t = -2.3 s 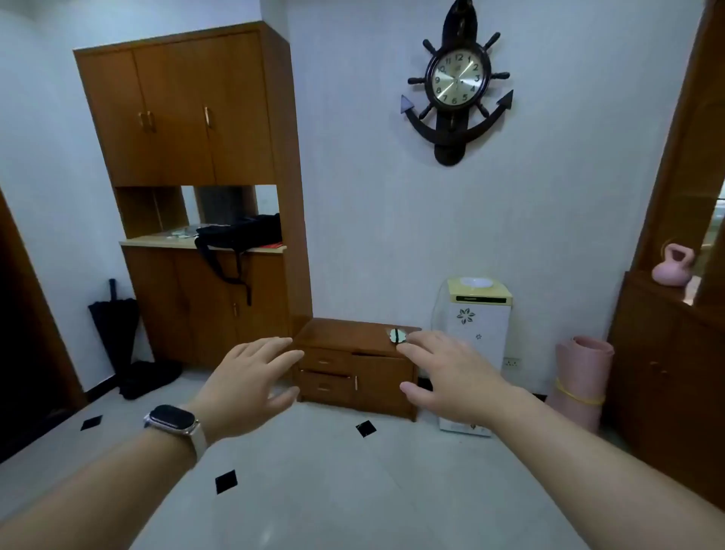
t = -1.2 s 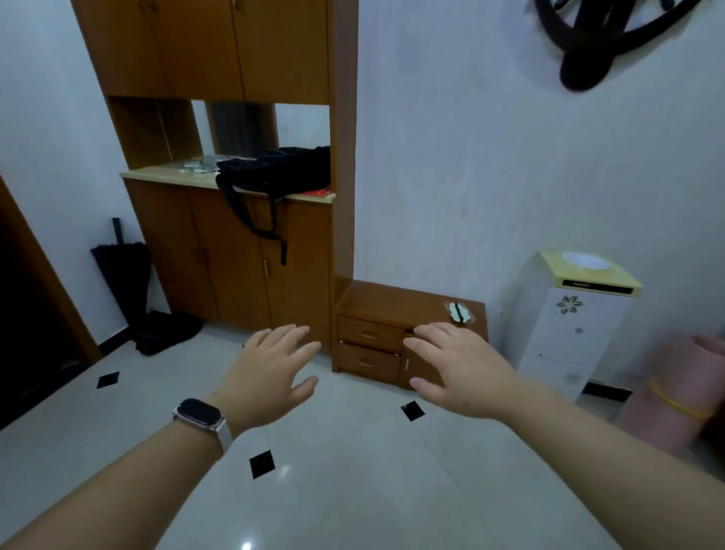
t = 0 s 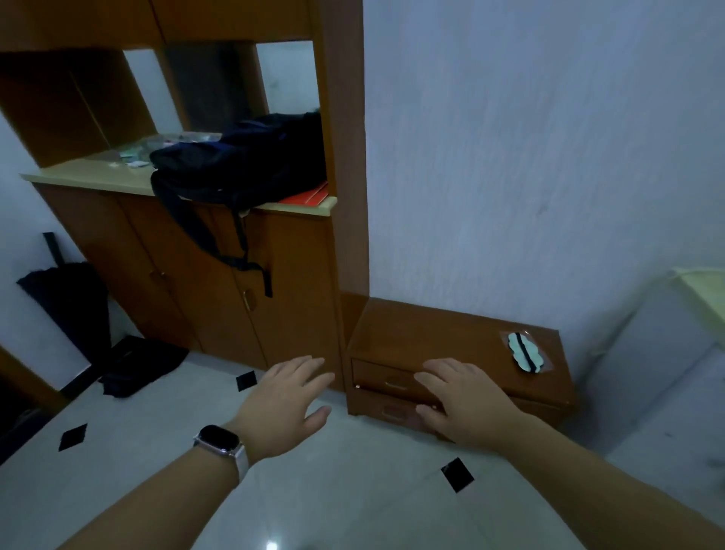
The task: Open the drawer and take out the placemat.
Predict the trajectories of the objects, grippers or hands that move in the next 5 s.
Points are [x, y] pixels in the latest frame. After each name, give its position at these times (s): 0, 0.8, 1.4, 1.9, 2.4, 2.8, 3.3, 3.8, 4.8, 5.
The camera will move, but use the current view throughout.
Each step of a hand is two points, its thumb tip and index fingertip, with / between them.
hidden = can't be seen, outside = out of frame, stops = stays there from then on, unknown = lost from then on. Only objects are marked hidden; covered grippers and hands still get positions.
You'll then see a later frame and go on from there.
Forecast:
wooden drawer with brass handle: [391, 382] [391, 382] [391, 382] [399, 381] [400, 387] [401, 394] [400, 403] [400, 408] [390, 406] [390, 406]
left hand: [327, 410]/[328, 382] [331, 339]/[336, 334] [363, 364]/[368, 348] [367, 368]/[373, 353] [366, 376]/[372, 356] [361, 391]/[366, 378] [356, 407]/[360, 395] [353, 417]/[357, 404] [371, 401]/[376, 388] [376, 404]/[381, 390]
right hand: [415, 402]/[410, 367] [379, 348]/[387, 343] [384, 384]/[387, 376] [382, 391]/[386, 381] [381, 399]/[384, 388] [379, 416]/[382, 407] [374, 434]/[379, 427] [370, 443]/[375, 435] [398, 399]/[401, 391] [405, 405]/[408, 396]

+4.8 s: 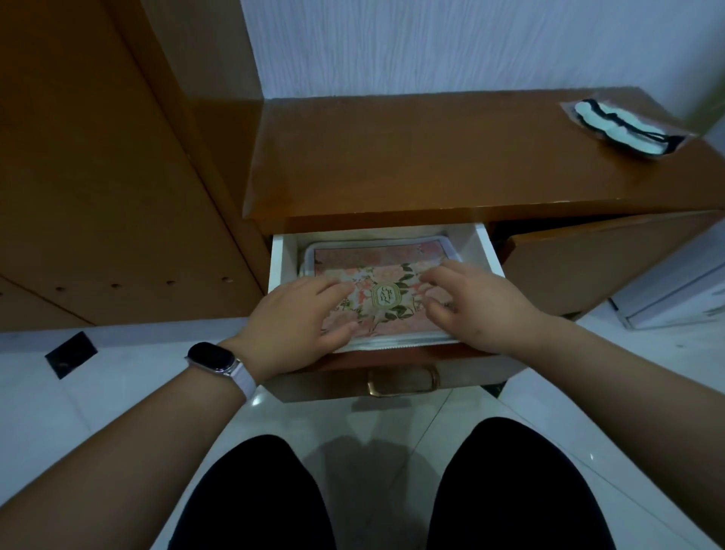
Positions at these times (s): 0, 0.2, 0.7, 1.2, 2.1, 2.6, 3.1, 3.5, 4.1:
pink floral placemat: [385, 295] [385, 295] [396, 275] [395, 275] [392, 275] [391, 273] [391, 275] [388, 277] [395, 242]
stack of floral placemats: [385, 305] [385, 305] [399, 284] [397, 284] [393, 283] [392, 281] [392, 282] [390, 285] [400, 250]
left hand: [354, 322]/[350, 286] [367, 326]/[361, 288] [401, 337]/[391, 323] [407, 332]/[396, 330] [434, 333]/[428, 326] [430, 324]/[422, 332] [415, 331]/[412, 319] [366, 335]/[377, 312] [353, 271]/[359, 256]
right hand: [424, 295]/[418, 273] [435, 303]/[429, 280] [457, 341]/[448, 310] [447, 333]/[437, 311] [445, 336]/[435, 307] [440, 332]/[434, 315] [436, 324]/[427, 318] [444, 328]/[440, 312] [458, 265]/[446, 250]

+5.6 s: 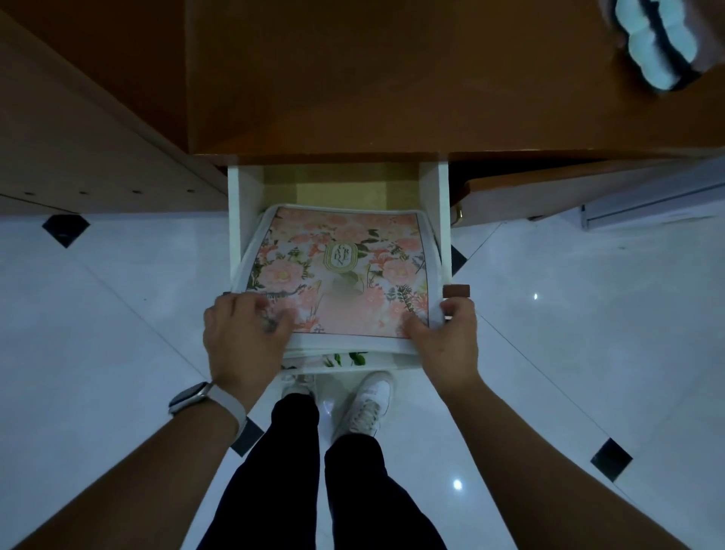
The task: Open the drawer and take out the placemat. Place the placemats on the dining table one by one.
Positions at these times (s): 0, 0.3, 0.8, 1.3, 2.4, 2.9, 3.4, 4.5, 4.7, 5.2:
pink floral placemat: [341, 268] [341, 264] [338, 265] [344, 240] hidden hidden hidden hidden hidden hidden
stack of floral placemats: [341, 288] [343, 271] [324, 267] hidden hidden hidden hidden hidden hidden hidden
left hand: [290, 313]/[265, 308] [285, 305]/[237, 316] [279, 312]/[254, 311] [213, 308]/[161, 307] unknown
right hand: [407, 311]/[437, 304] [407, 314]/[422, 311] [409, 322]/[429, 314] [461, 375]/[496, 368] unknown

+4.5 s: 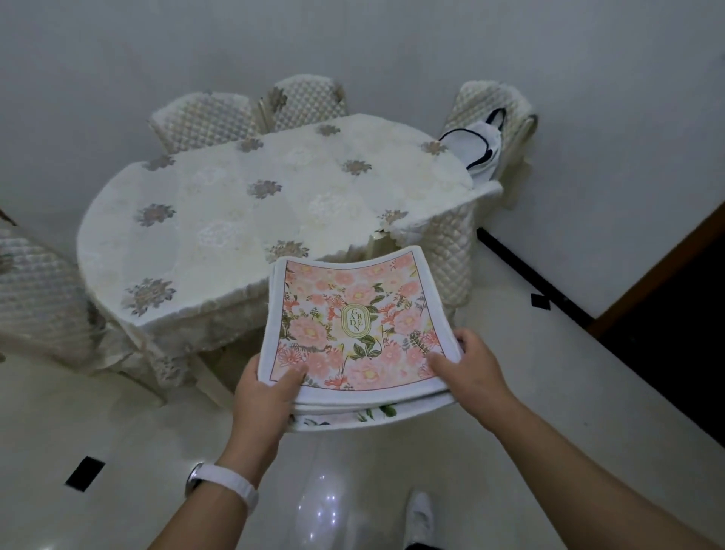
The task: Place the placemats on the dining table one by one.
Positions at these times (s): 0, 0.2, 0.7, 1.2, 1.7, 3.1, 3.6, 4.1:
pink floral placemat: [355, 323] [414, 282] [441, 212] [406, 148] [371, 141] [334, 148] [334, 148] [344, 159]
stack of floral placemats: [355, 341] [495, 234] [511, 127] [412, 63] [374, 52] [345, 92] stops
left hand: [305, 367]/[295, 355] [368, 316]/[359, 304] [401, 238]/[390, 229] [374, 166]/[368, 164] [345, 158]/[340, 159] [314, 166]/[310, 168] [310, 165]/[306, 165] [321, 177]/[317, 177]
right hand: [429, 354]/[440, 341] [478, 314]/[489, 304] [498, 242]/[506, 236] [451, 167]/[458, 161] [411, 153]/[417, 151] [366, 159]/[372, 158] [369, 156]/[370, 153] [382, 164]/[380, 161]

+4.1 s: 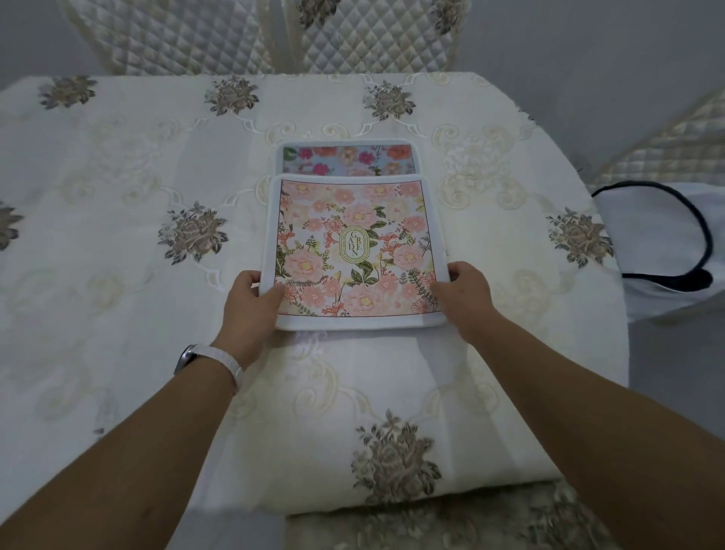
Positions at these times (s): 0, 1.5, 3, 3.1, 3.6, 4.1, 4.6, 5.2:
pink floral placemat: [355, 246] outside outside outside outside outside outside outside
left hand: [282, 281]/[274, 277] outside outside outside outside outside outside outside
right hand: [437, 283]/[436, 271] outside outside outside outside outside outside outside

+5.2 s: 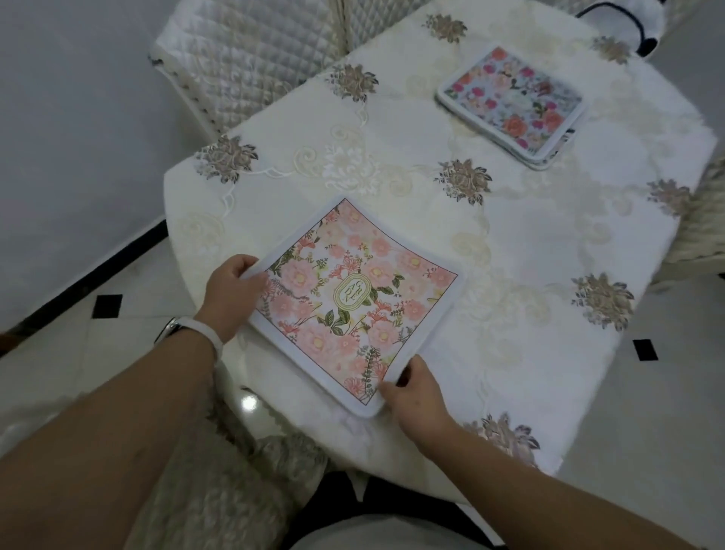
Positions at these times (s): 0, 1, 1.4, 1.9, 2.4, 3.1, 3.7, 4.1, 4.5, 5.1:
left hand: [265, 274]/[265, 271] [350, 305]/[358, 280] [389, 254]/[393, 229] [383, 238]/[379, 207] [326, 275]/[319, 239] [311, 342]/[316, 310] [351, 282]/[352, 249] [333, 270]/[321, 238] [297, 319]/[281, 286] [361, 366]/[368, 341]
right hand: [382, 382]/[392, 371] [352, 318]/[368, 284] [388, 265]/[402, 235] [403, 275]/[427, 246] [376, 320]/[395, 285] [316, 376]/[321, 339] [346, 294]/[357, 259] [390, 281]/[409, 255] [421, 342]/[439, 311] [448, 384]/[458, 361]

